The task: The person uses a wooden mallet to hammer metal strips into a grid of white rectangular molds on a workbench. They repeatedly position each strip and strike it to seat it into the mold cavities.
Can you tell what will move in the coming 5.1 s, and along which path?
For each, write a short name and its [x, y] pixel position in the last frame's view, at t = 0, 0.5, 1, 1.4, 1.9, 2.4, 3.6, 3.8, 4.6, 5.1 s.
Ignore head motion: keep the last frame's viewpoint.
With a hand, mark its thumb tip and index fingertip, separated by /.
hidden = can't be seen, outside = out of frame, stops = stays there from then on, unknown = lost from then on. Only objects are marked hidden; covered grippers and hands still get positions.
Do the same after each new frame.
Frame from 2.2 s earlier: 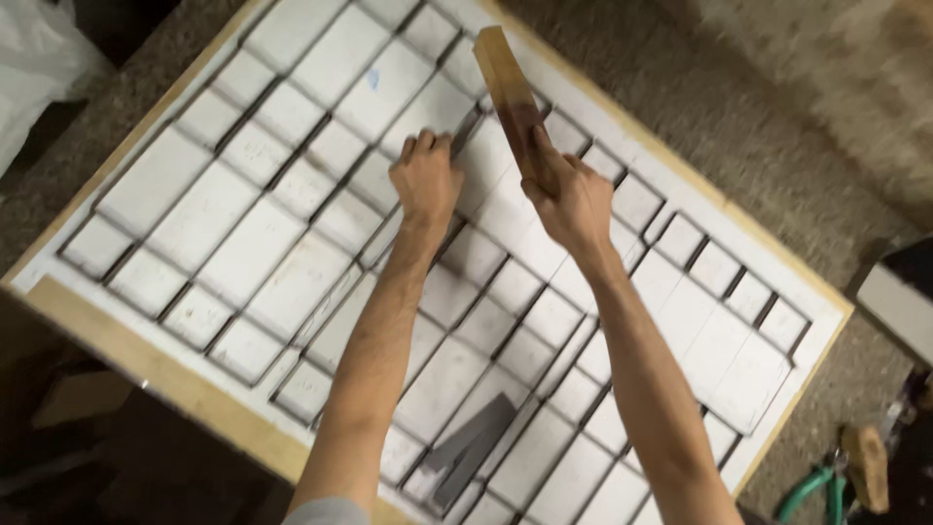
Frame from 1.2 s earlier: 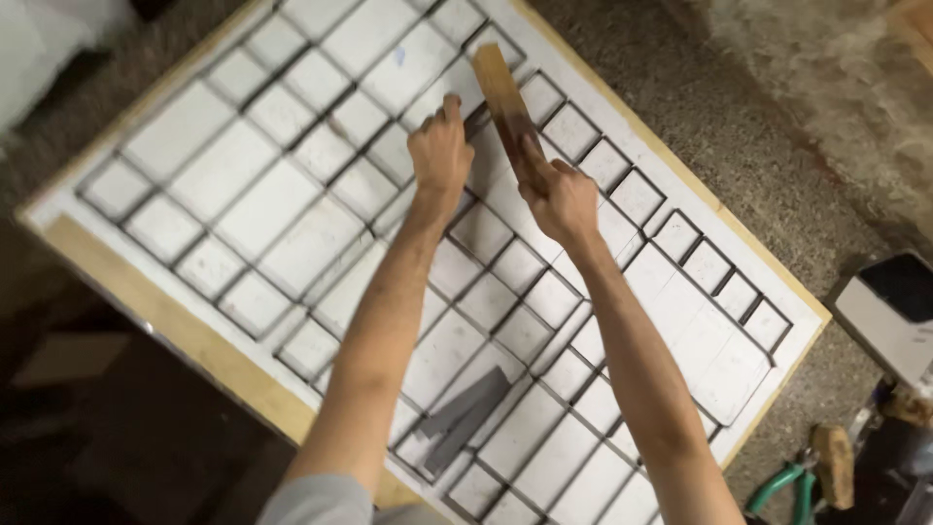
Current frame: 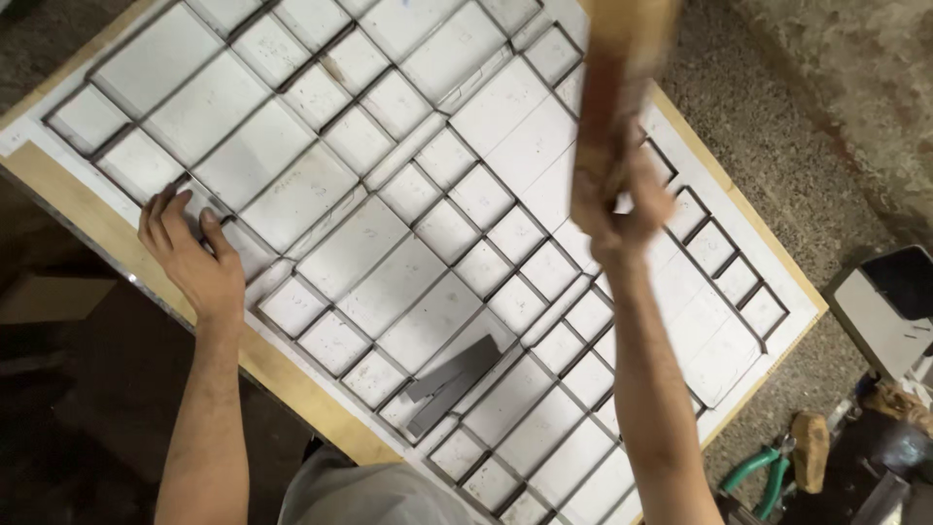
wooden striking block: [618, 95] [488, 101] [490, 122] [457, 129] [468, 135] [476, 132] [552, 112] [599, 230] [619, 506] [607, 471]
gray metal strip: [448, 369] [448, 369] [448, 369] [448, 369] [448, 369] [448, 369] [448, 369] [448, 369] [465, 371] [449, 299]
left hand: [208, 216]/[192, 199] [216, 220]/[203, 205] [216, 210]/[203, 194] [215, 209]/[203, 196] [216, 209]/[204, 195] [223, 210]/[211, 198] [228, 217]/[217, 205] [230, 219]/[220, 207] [456, 381]/[444, 368] [450, 303]/[446, 276]
right hand: [571, 154]/[586, 146] [515, 184]/[521, 142] [508, 201]/[510, 165] [486, 199]/[484, 160] [499, 203]/[497, 159] [493, 208]/[496, 157] [551, 186]/[565, 148] [585, 293]/[612, 260] outside/[616, 517] [557, 509]/[611, 479]

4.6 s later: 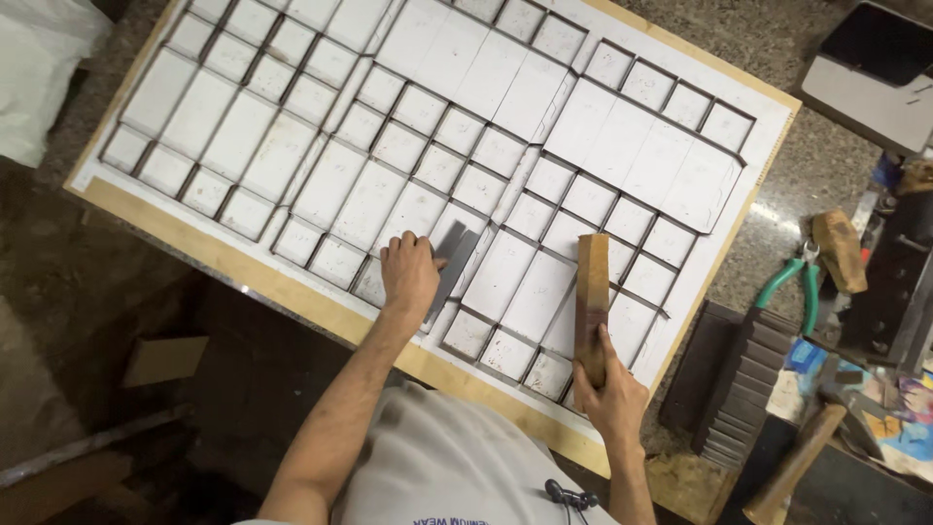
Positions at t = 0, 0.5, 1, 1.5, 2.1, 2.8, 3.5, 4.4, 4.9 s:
wooden striking block: [592, 306] [579, 288] [541, 249] [536, 236] [532, 247] [436, 57] [504, 115] [513, 54] [436, 43]
gray metal strip: [443, 252] [411, 193] [404, 110] [380, 78] [370, 57] [329, 29] [421, 70] [412, 76] [409, 78]
left hand: [440, 263]/[426, 255] [411, 195]/[404, 176] [404, 115]/[403, 97] [386, 94]/[381, 69] [363, 74]/[358, 59] [330, 51]/[322, 37] [413, 88]/[412, 78] [404, 84]/[404, 76] [402, 96]/[406, 85]
right hand: [576, 369]/[603, 330] [557, 347]/[595, 307] [636, 259]/[598, 246] [525, 283]/[565, 259] [529, 308]/[550, 294] [456, 111]/[469, 88] [517, 151]/[528, 139] [525, 108]/[542, 72] [467, 91]/[461, 55]

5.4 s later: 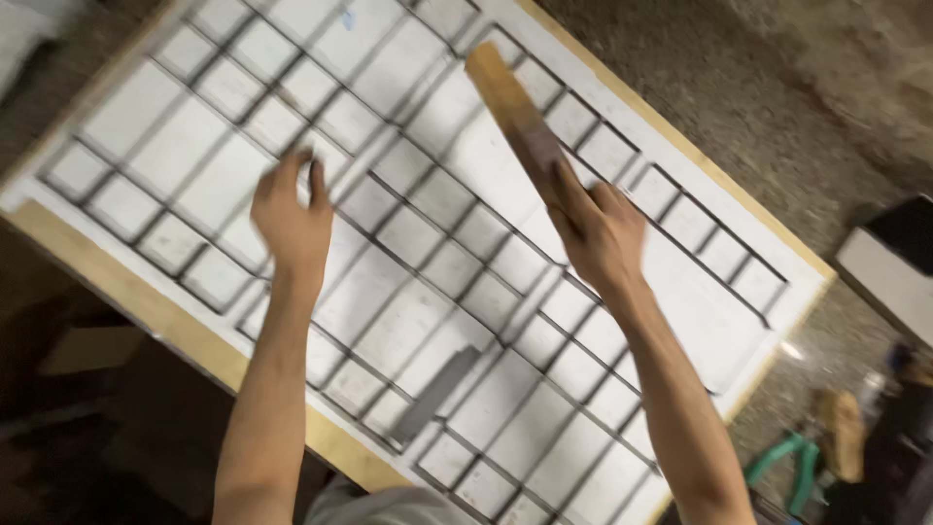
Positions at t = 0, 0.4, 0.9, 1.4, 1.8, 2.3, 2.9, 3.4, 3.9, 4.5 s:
wooden striking block: [525, 131] [505, 134] [529, 192] [655, 440] [646, 503] [634, 456] [678, 260] [588, 118] [570, 169] [606, 209]
gray metal strip: [436, 395] [436, 395] [436, 395] [489, 404] [471, 437] [498, 241] [525, 132] [491, 127] [520, 133] [520, 133]
left hand: [324, 147]/[316, 134] [246, 275]/[240, 271] [301, 375]/[299, 361] [481, 427]/[467, 413] [470, 437]/[455, 429] [485, 259]/[480, 248] [514, 149]/[518, 139] [480, 138]/[486, 132] [482, 168]/[457, 145] [363, 350]/[359, 344]
right hand: [551, 192]/[558, 146] [538, 232]/[539, 195] [558, 292]/[566, 259] [646, 498]/[673, 474] outside [608, 516]/[657, 475] [652, 351]/[706, 296] [601, 222]/[623, 159] [600, 242]/[608, 186] [619, 298]/[631, 261]

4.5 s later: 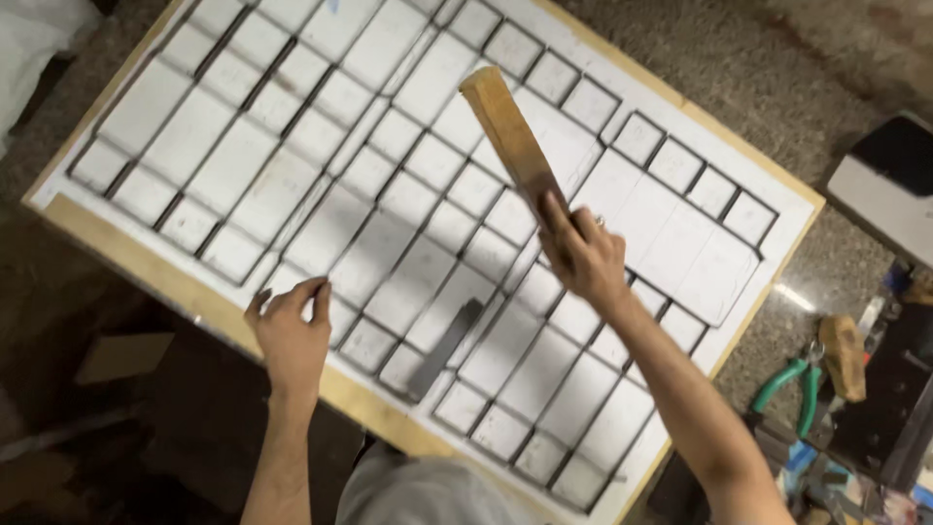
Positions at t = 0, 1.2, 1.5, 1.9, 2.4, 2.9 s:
wooden striking block: [518, 153] [558, 424] [541, 418] [586, 350] [560, 207] [633, 212]
gray metal strip: [445, 350] [385, 291] [425, 183] [468, 111] [428, 125] [503, 134]
left hand: [329, 293]/[326, 291] [367, 306]/[366, 295] [406, 202]/[400, 188] [454, 127]/[451, 119] [424, 122]/[418, 113] [496, 144]/[499, 138]
right hand: [544, 231]/[544, 192] [533, 482]/[564, 450] [509, 470]/[546, 437] [552, 420]/[594, 387] [568, 241]/[578, 204] [623, 287]/[651, 241]

